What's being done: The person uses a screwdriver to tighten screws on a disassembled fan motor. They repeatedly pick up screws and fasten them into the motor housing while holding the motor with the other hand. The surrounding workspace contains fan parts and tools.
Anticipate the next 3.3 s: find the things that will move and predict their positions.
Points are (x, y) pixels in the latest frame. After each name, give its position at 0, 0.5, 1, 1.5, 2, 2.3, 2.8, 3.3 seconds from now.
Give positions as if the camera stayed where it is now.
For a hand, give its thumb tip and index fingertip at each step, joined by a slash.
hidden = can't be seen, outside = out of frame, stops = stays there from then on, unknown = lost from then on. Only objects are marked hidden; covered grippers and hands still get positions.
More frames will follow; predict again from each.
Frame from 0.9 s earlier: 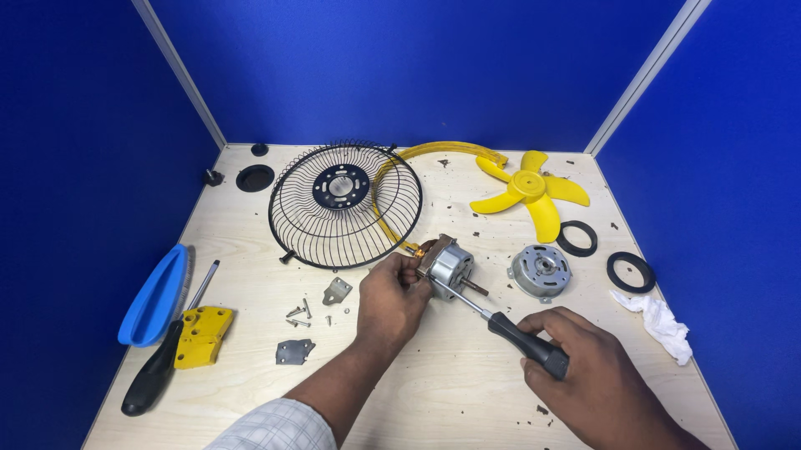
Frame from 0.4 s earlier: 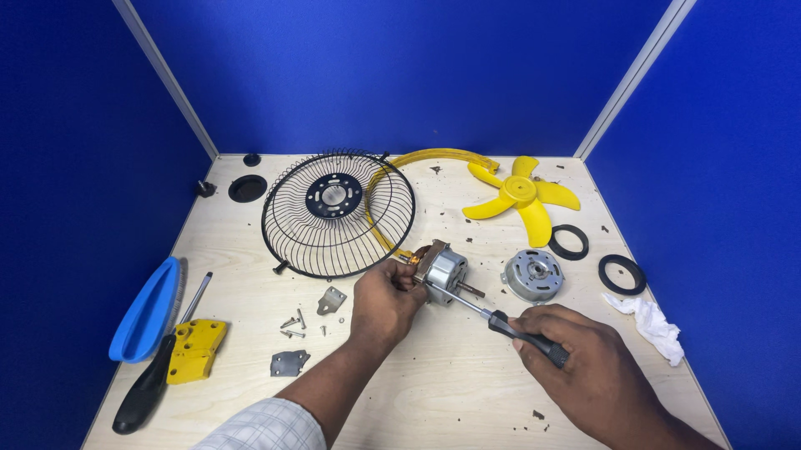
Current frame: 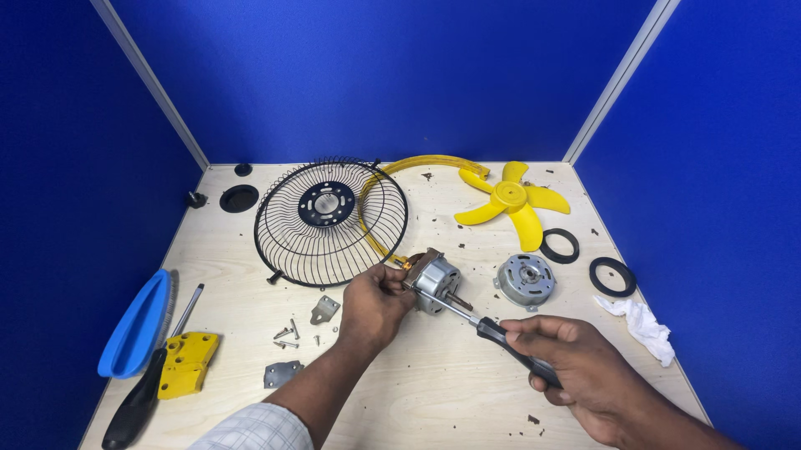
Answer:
slim black-handled screwdriver: (496, 333) (490, 333) (491, 329) (493, 340) (491, 345) (488, 344) (488, 345) (497, 349)
right hand: (508, 334)/(505, 335) (508, 367)/(509, 333) (501, 358)/(494, 318) (501, 366)/(489, 325) (491, 372)/(489, 335) (489, 368)/(481, 329) (487, 372)/(483, 333) (510, 387)/(505, 343)

